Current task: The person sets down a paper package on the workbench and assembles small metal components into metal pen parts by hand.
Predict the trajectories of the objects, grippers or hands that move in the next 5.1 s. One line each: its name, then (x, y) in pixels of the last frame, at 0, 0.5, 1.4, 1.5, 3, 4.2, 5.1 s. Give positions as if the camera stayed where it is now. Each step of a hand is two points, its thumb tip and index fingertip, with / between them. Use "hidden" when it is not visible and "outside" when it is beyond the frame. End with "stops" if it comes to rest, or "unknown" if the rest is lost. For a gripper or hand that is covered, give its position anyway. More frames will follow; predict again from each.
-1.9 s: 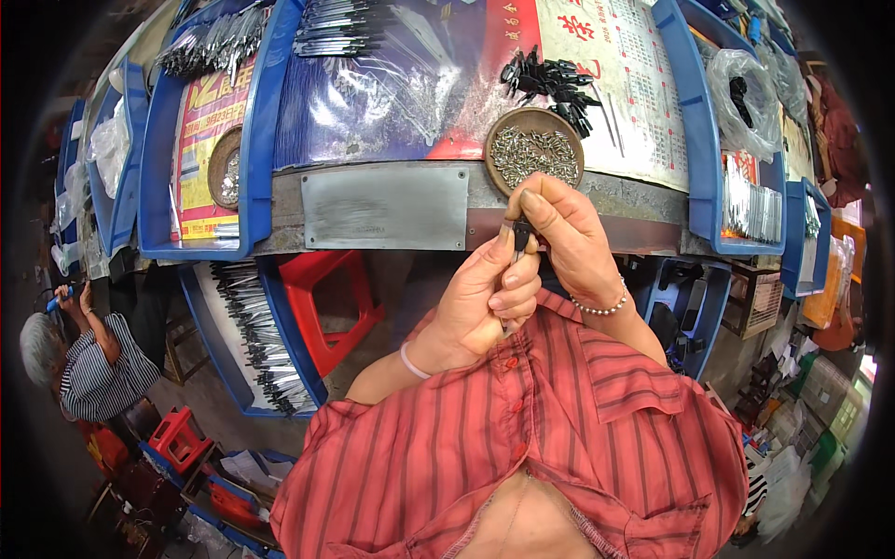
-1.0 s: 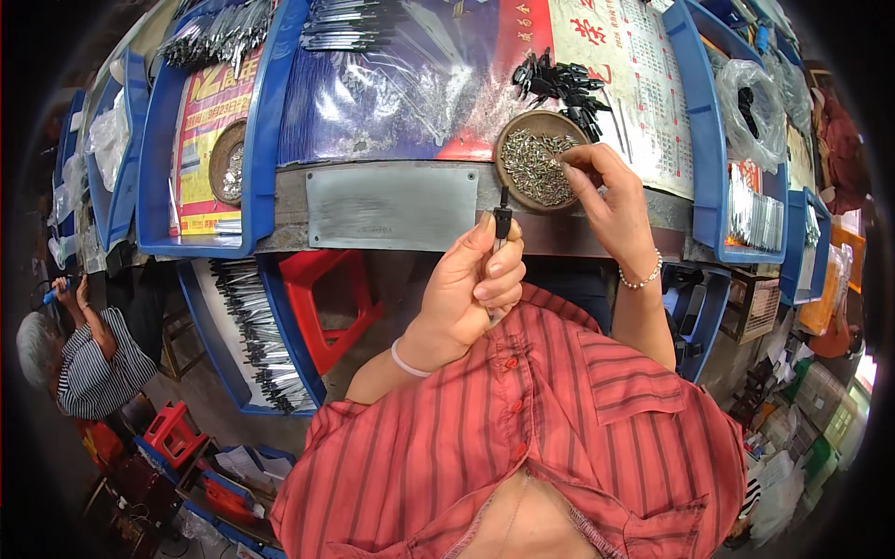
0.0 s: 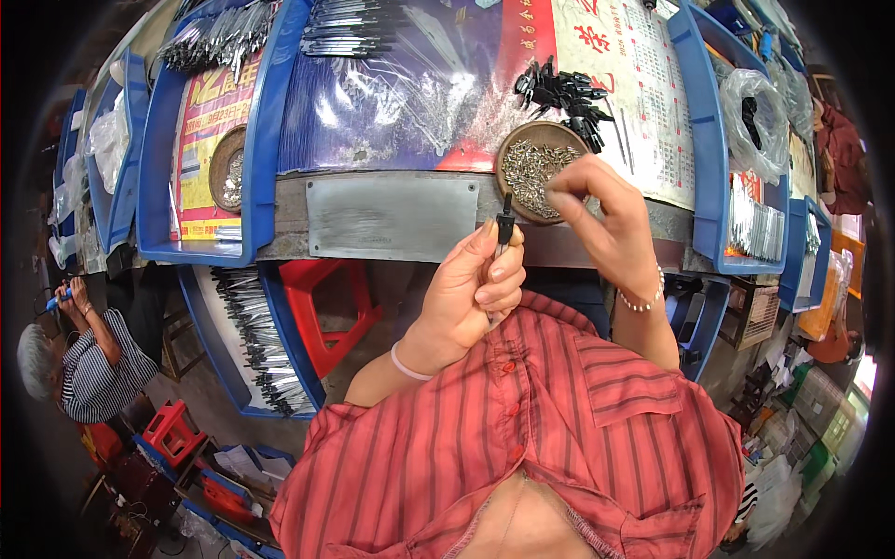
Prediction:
silver pen-like assembly with black top: (503, 239) (509, 234) (526, 249) (526, 249) (534, 255) (517, 254) (511, 247)
small metal screw: (548, 193) (517, 235) hidden hidden hidden hidden hidden
left hand: (482, 221)/(514, 239) (490, 223)/(509, 239) (516, 251)/(516, 251) (516, 252)/(516, 251) (520, 257)/(539, 251) (502, 243)/(530, 259) (491, 233)/(522, 251)
right hand: (558, 197)/(561, 189) (531, 243)/(542, 234) (538, 255)/(553, 246) (537, 256)/(552, 247) (534, 261)/(531, 239) (702, 360)/(790, 176) (623, 186)/(620, 147)

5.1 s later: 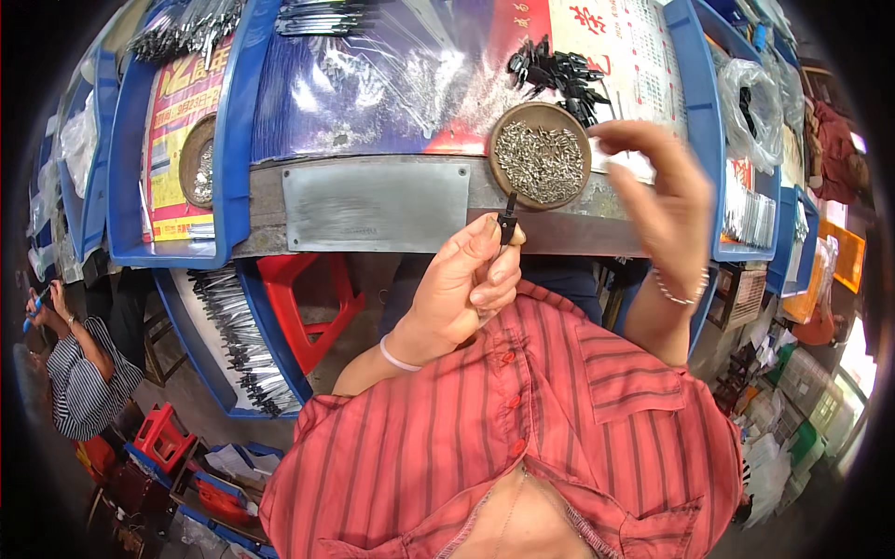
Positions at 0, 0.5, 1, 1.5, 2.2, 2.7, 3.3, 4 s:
silver pen-like assembly with black top: (505, 235) (496, 226) (502, 223) (511, 223) (515, 223) (518, 221) (535, 231) (518, 247)
small metal screw: hidden hidden (555, 169) (527, 217) (530, 213) (528, 212) hidden hidden
left hand: (483, 220)/(517, 238) (484, 213)/(516, 222) (485, 204)/(522, 215) (494, 210)/(515, 218) (500, 209)/(521, 210) (505, 211)/(518, 216) (521, 220)/(550, 214) (503, 228)/(532, 226)
right hand: (626, 170)/(624, 130) (544, 156)/(545, 149) (563, 175)/(559, 166) (544, 220)/(538, 209) (548, 218)/(547, 204) (542, 220)/(542, 189) (538, 229)/(536, 217) (556, 240)/(536, 214)

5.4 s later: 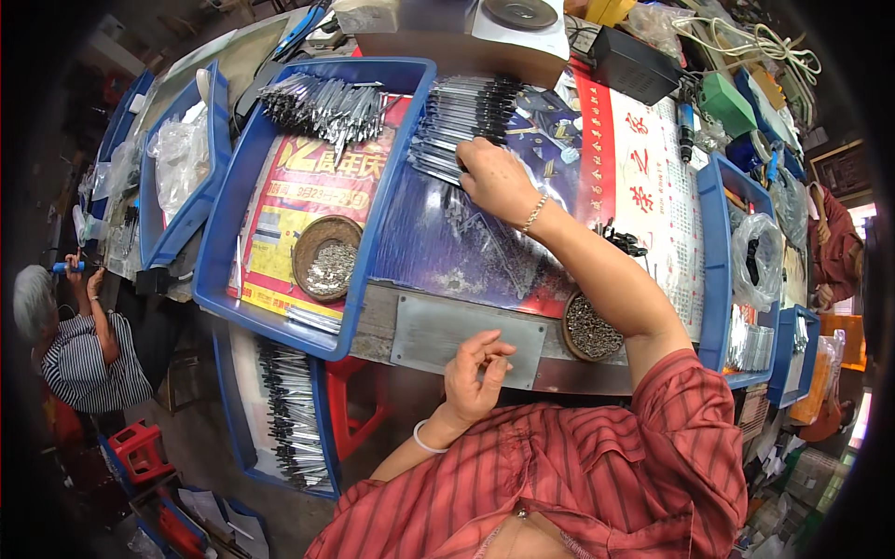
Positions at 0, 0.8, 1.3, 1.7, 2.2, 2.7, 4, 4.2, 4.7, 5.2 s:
left hand: (501, 358)/(491, 331) (501, 354)/(499, 335) (493, 343)/(495, 327) (491, 339)/(495, 324) (484, 340)/(487, 324) (486, 339)/(489, 325) (237, 271)/(227, 265) (237, 261)/(233, 261) (234, 263)/(231, 265) (309, 146)/(308, 139)

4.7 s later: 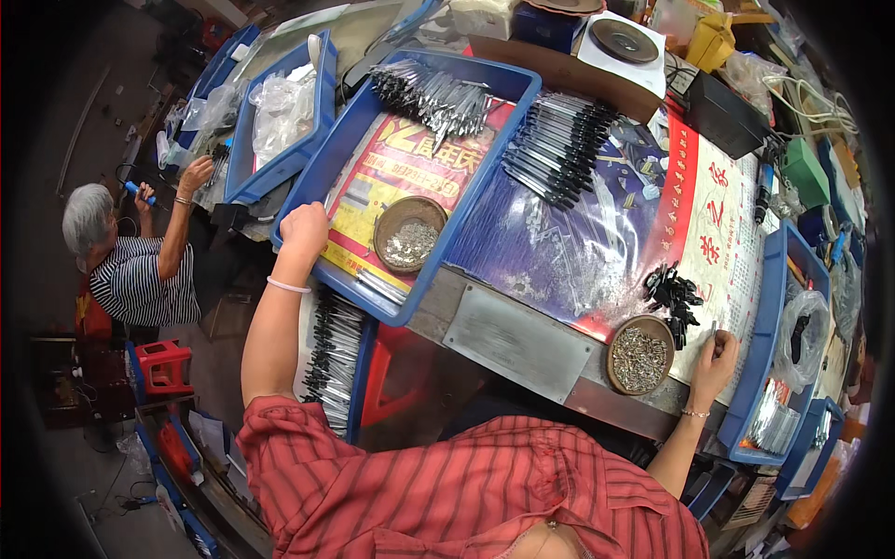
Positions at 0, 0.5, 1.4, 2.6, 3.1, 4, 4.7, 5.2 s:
left hand: (319, 218)/(314, 218) (415, 129)/(415, 122) (470, 85)/(476, 81) (456, 92)/(450, 90) (497, 109)/(475, 95) (478, 96)/(464, 90) (471, 90)/(461, 89) (465, 100)/(458, 92)

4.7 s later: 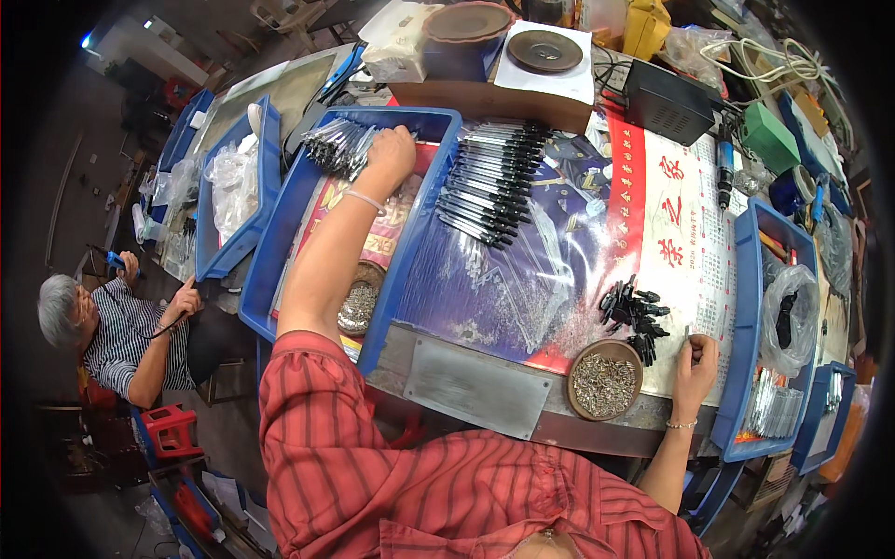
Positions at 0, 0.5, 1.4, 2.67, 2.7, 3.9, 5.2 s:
bunch of silver metal pen parts: (397, 144) (403, 137) (529, 253) (537, 315) stops
left hand: (404, 137)/(395, 137) (401, 148)/(394, 140) (510, 277)/(533, 238) outside outside outside (525, 410)/(533, 406)
right hand: (690, 346)/(692, 343) (689, 346)/(692, 343) (689, 338)/(693, 334) (690, 329)/(692, 322) (691, 329)/(693, 322) (689, 327)/(692, 323) (680, 340)/(693, 327)

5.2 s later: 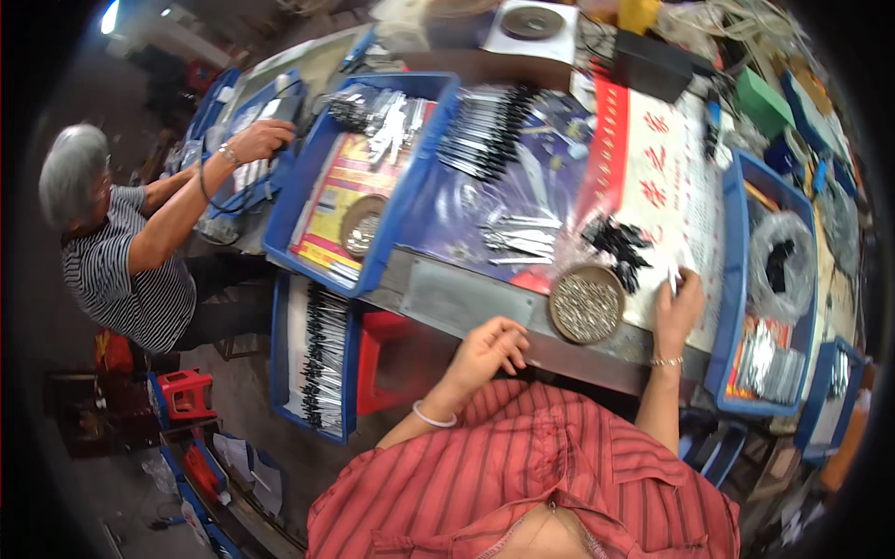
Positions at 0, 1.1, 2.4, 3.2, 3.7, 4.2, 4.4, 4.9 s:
silver metal pen part: hidden hidden (550, 415) (536, 400) (550, 389) (544, 418) (547, 419) (553, 415)
thin pointed metal rod: hidden (674, 275) (670, 266) (678, 327) (563, 389) (562, 424) stops
left hand: (513, 333)/(522, 332) (538, 208)/(541, 204) (547, 421)/(558, 412) (543, 408)/(550, 409) (559, 395)/(570, 403) (558, 430)/(555, 433) stops
right hand: (670, 283)/(683, 271) (671, 279)/(680, 270) (672, 277)/(674, 274) (688, 318)/(691, 317) (548, 430)/(556, 430) (568, 419)/(566, 411) (571, 417)/(568, 417) (572, 412)/(569, 414)

